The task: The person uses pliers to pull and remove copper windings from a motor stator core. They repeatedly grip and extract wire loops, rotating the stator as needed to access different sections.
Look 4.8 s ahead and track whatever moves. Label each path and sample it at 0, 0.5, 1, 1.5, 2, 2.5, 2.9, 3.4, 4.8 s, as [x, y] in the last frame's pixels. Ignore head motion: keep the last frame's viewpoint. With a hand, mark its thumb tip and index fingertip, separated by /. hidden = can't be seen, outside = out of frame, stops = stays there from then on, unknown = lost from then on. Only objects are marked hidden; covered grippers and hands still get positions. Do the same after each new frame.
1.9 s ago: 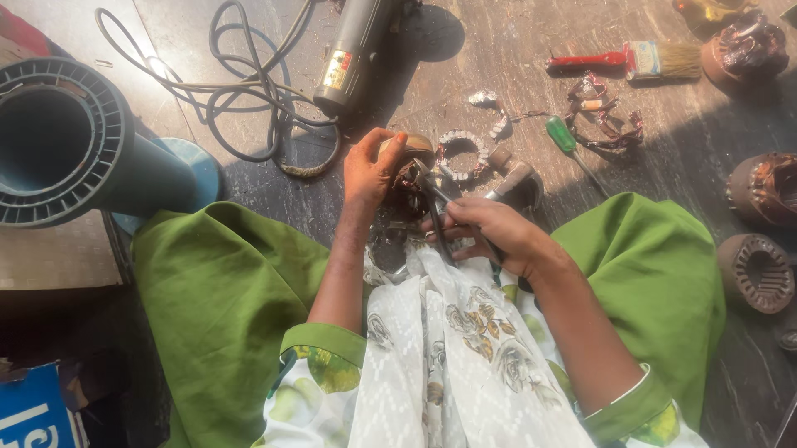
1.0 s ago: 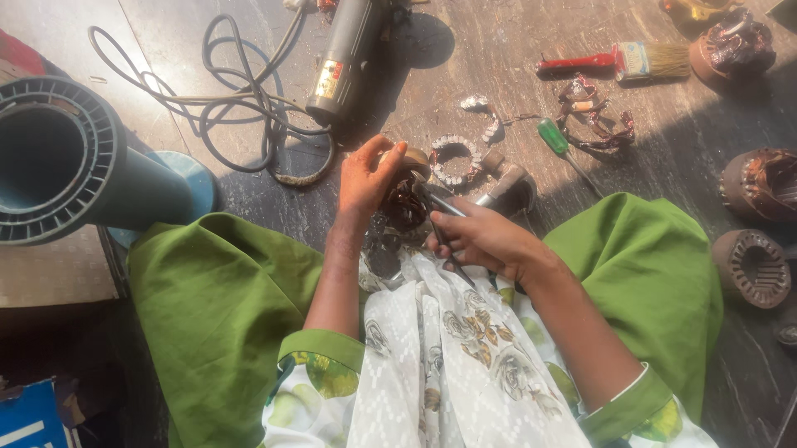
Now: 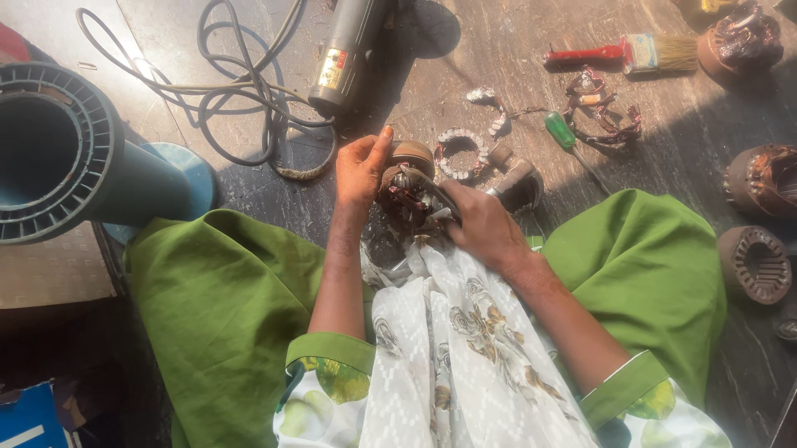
motor stator with tangled copper windings: [406, 177] [401, 148] [403, 120] [403, 144] [397, 132] [396, 142] [394, 141] [408, 153] [420, 155]
metal pliers: [438, 199] [488, 176] [440, 196] [459, 175] [442, 192] [439, 177] [442, 173] [437, 196] [439, 193]
left hand: [401, 101]/[409, 129] [395, 99]/[377, 83] [398, 96]/[356, 79] [398, 85]/[391, 117] [394, 77]/[389, 79] [397, 92]/[385, 140] [405, 108]/[400, 131] [392, 104]/[412, 120] [412, 112]/[412, 133]
right hand: [443, 216]/[434, 178] [474, 186]/[483, 169] [437, 207]/[429, 196] [462, 198]/[447, 185] [445, 216]/[434, 203] [442, 203]/[433, 192] [444, 200]/[432, 185] [440, 210]/[430, 203] [433, 200]/[426, 197]

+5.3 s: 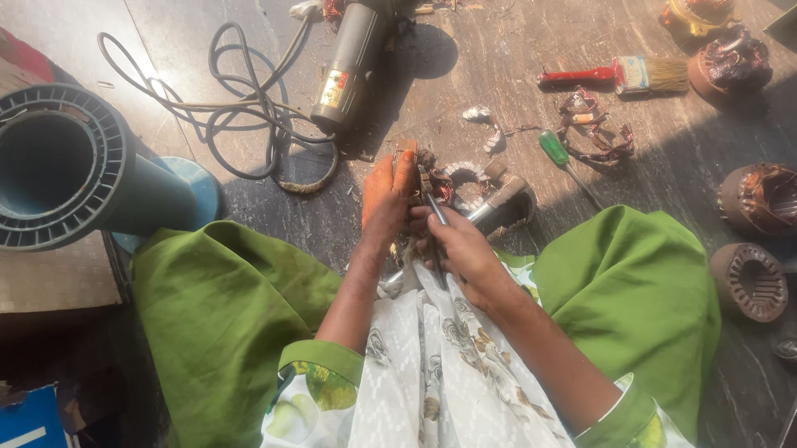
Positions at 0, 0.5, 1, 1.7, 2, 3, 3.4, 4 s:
motor stator with tangled copper windings: [417, 178] [403, 183] [405, 192] [417, 178] [414, 195] [408, 199] [377, 188] [393, 190]
metal pliers: [435, 212] [425, 217] [419, 225] [441, 215] [421, 230] [411, 226] [421, 228] [441, 226]
left hand: [413, 141]/[412, 164] [387, 126]/[396, 174] [396, 142]/[403, 172] [440, 172]/[402, 150] [403, 155]/[402, 177] [386, 153]/[395, 173] [348, 156]/[373, 155] [364, 146]/[383, 157]
right hand: [433, 220]/[414, 216] [420, 217]/[427, 247] [426, 226]/[434, 255] [437, 214]/[430, 230] [430, 228]/[421, 244] [407, 233]/[399, 256] [430, 224]/[433, 252] [451, 215]/[437, 214]

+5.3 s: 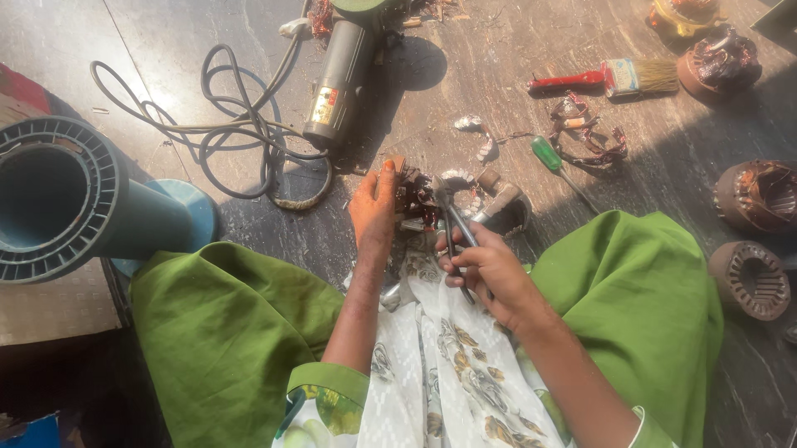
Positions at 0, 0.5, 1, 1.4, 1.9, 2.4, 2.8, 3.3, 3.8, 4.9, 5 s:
motor stator with tangled copper windings: [410, 193] [415, 194] [418, 187] [423, 184] [417, 177] [418, 177] [417, 182] stops
metal pliers: [453, 224] [477, 211] [434, 231] [437, 221] [434, 215] [429, 214] [432, 215] [435, 224] [429, 223] [429, 233] [430, 234]
left hand: [390, 152]/[397, 174] [391, 153]/[408, 169] [392, 141]/[407, 162] [398, 138]/[411, 162] [394, 134]/[407, 145] [390, 129]/[408, 154] [394, 136]/[411, 164] [386, 137]/[412, 168] [373, 146]/[410, 145] [374, 144]/[399, 164] [374, 142]/[398, 164]
right hand: [458, 260]/[456, 240] [465, 236]/[463, 222] [438, 255]/[427, 249] [440, 248]/[430, 243] [435, 243]/[426, 235] [428, 237]/[421, 235] [427, 232]/[433, 233] [429, 233]/[426, 242] [439, 236]/[431, 241] [431, 253]/[414, 246] [431, 250]/[413, 242]

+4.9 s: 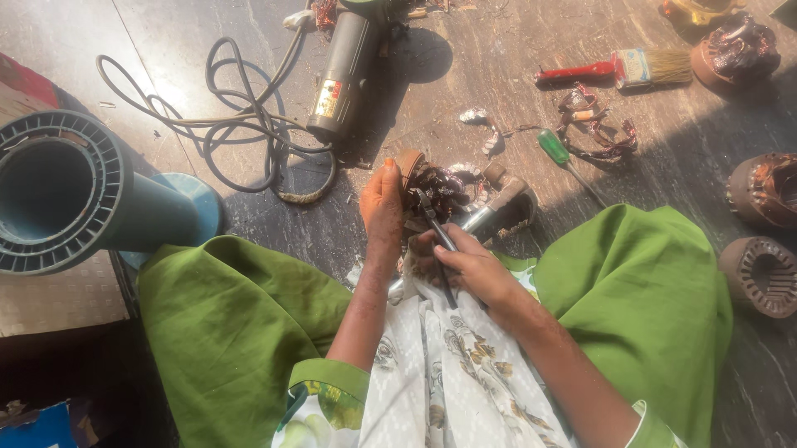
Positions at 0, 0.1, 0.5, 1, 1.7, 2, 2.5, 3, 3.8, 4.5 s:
motor stator with tangled copper windings: [430, 187] [429, 188] [433, 191] [434, 197] [426, 196] [427, 197] [425, 196] [424, 198] [413, 202] [435, 196]
metal pliers: [437, 231] [438, 232] [438, 227] [438, 231] [428, 242] [427, 248] [428, 248] [447, 261] [479, 233] [487, 224]
left hand: [390, 151]/[411, 169] [390, 150]/[411, 170] [395, 157]/[416, 181] [399, 162]/[425, 173] [388, 154]/[410, 182] [382, 165]/[398, 183] [380, 166]/[400, 182] [363, 167]/[406, 156] [371, 150]/[387, 174] [401, 155]/[416, 182]
right hand: [439, 249]/[423, 243] [438, 247]/[422, 240] [440, 242]/[426, 243] [438, 245]/[429, 239] [432, 246]/[416, 266] [428, 257]/[418, 281] [433, 255]/[425, 282] [471, 267]/[494, 297] [480, 212]/[463, 213] [488, 211]/[479, 214]

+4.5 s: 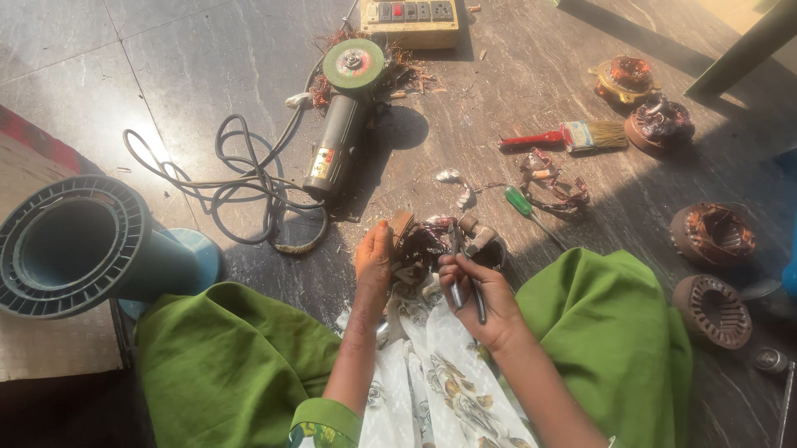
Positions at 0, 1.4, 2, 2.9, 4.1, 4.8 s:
motor stator with tangled copper windings: [415, 244] [405, 261] [403, 254] [411, 249] [407, 252] [399, 239]
metal pliers: [462, 268] [460, 262] [461, 254] [417, 282] [416, 286] [410, 288]
left hand: [384, 209]/[398, 232] [371, 226]/[380, 236] [366, 216]/[379, 244] [377, 219]/[394, 244] [374, 214]/[389, 244] [366, 216]/[385, 221]
right hand: [463, 256]/[455, 259] [455, 273]/[457, 274] [454, 268]/[453, 267] [427, 318]/[422, 306] [410, 293]/[406, 305] [430, 289]/[421, 311]

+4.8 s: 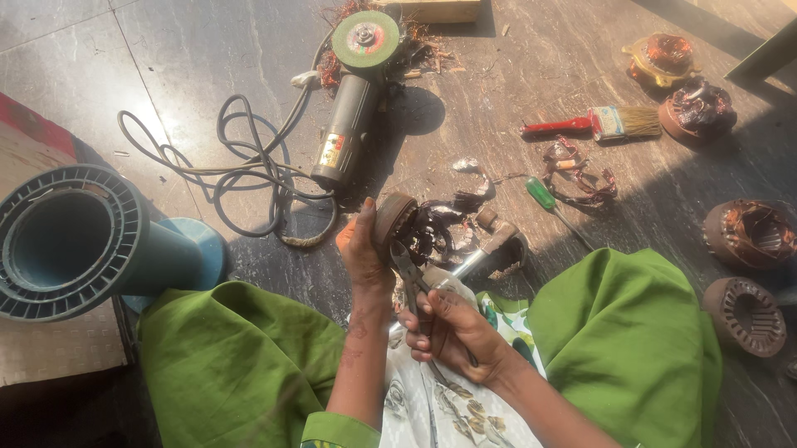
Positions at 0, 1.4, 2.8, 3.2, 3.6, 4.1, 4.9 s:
motor stator with tangled copper windings: [402, 228] [415, 238] [416, 235] [422, 236] [419, 238] [411, 217] [417, 230]
metal pliers: [413, 285] [411, 277] [442, 269] [438, 273] [446, 282] [449, 272] [452, 286]
left hand: [366, 202]/[387, 207] [396, 208]/[407, 218] [383, 198]/[396, 229] [400, 201]/[397, 223] [410, 208]/[408, 237] [392, 198]/[408, 206] [407, 196]/[411, 209]
right hand: [436, 287]/[426, 311] [420, 279]/[406, 307] [449, 260]/[429, 274] [438, 295]/[420, 289] [453, 314]/[431, 290] [453, 299]/[433, 279] [457, 311]/[455, 288]

